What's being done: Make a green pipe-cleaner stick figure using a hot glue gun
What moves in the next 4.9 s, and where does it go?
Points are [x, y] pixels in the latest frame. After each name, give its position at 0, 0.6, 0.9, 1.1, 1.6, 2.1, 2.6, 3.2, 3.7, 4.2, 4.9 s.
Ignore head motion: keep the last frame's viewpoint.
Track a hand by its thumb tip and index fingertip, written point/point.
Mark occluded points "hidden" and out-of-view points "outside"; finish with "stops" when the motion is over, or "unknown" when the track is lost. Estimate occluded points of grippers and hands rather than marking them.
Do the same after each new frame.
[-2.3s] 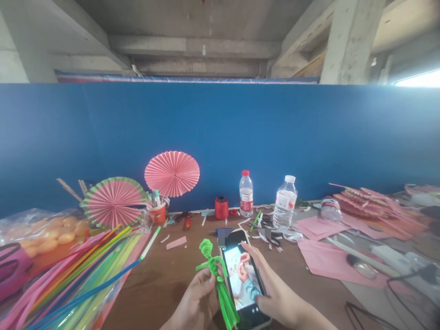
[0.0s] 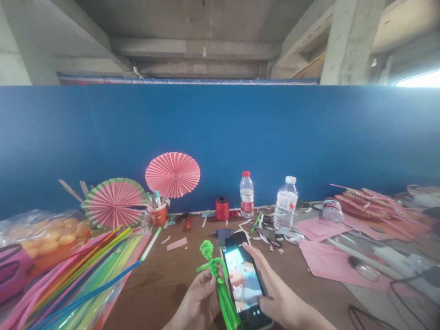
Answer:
right hand: [271, 303]/[246, 248] [258, 276]/[251, 241] [258, 277]/[252, 241] [257, 272]/[253, 238] [257, 256]/[246, 246] stops

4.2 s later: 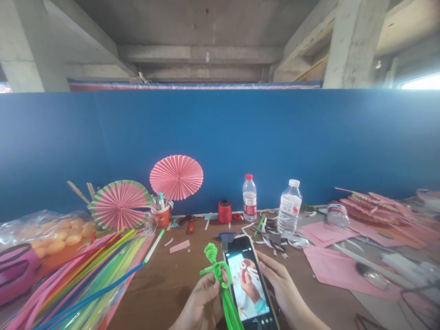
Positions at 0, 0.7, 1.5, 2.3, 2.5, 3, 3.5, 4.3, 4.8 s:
smartphone: [248, 284] [249, 284] [249, 285] [249, 285] [249, 285] [249, 285] [249, 288] [250, 294] [246, 279]
right hand: [260, 261]/[250, 250] [260, 263]/[250, 251] [259, 264]/[251, 253] [253, 271]/[247, 253] [254, 270]/[246, 253] [257, 269]/[248, 253] [255, 259]/[250, 260] [280, 276]/[272, 269] [260, 263]/[251, 260]

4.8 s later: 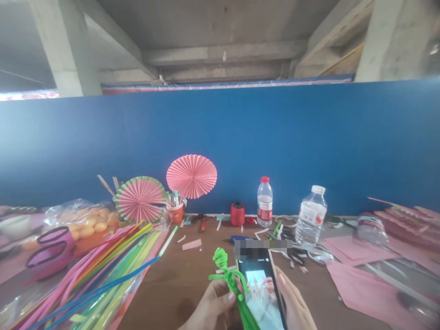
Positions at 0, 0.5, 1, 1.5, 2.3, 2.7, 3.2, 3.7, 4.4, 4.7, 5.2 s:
green pipe-cleaner stick figure: [234, 286] [219, 271] [220, 271] stops
smartphone: [261, 290] [267, 296] stops
left hand: [235, 297]/[241, 292] [221, 267]/[226, 268] [222, 268]/[226, 265] [224, 270]/[228, 266] stops
right hand: [276, 275]/[265, 269] [283, 277]/[271, 275] [285, 278]/[276, 272] [286, 278]/[277, 272] [285, 279]/[277, 271] [285, 278]/[275, 270] [286, 277]/[277, 271] [286, 278]/[279, 274] [284, 277]/[274, 270] stops

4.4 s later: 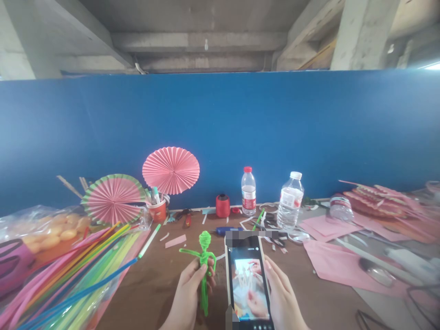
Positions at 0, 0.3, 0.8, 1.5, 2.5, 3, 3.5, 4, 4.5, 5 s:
left hand: [207, 265]/[212, 260] [207, 265]/[212, 260] [207, 265]/[212, 260] [208, 265]/[213, 261] [211, 265]/[215, 265] [211, 265]/[215, 265] [209, 263]/[214, 263] [213, 267]/[214, 264] [214, 267]/[216, 260] [212, 266]/[216, 274]

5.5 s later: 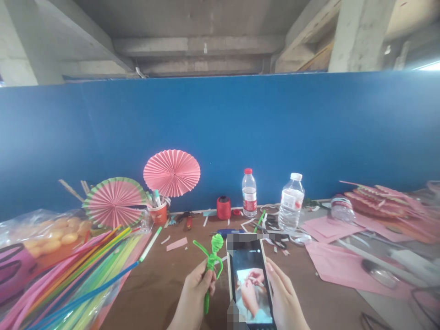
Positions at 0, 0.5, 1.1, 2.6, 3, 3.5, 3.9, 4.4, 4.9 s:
right hand: [265, 263]/[254, 264] [265, 264]/[255, 266] [265, 264]/[255, 266] [266, 264]/[254, 255] [266, 264]/[254, 256] [265, 264]/[255, 257] [267, 263]/[255, 257] [265, 264]/[256, 254] [266, 262]/[257, 255]

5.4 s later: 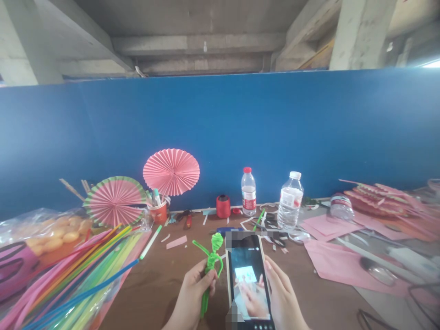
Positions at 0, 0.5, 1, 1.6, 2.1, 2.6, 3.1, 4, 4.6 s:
right hand: [265, 263]/[256, 257] [265, 262]/[256, 263] [264, 262]/[259, 274] [264, 263]/[254, 254] [263, 262]/[252, 256] [263, 263]/[253, 256] [264, 262]/[255, 276] [264, 262]/[253, 259] [264, 262]/[249, 268]

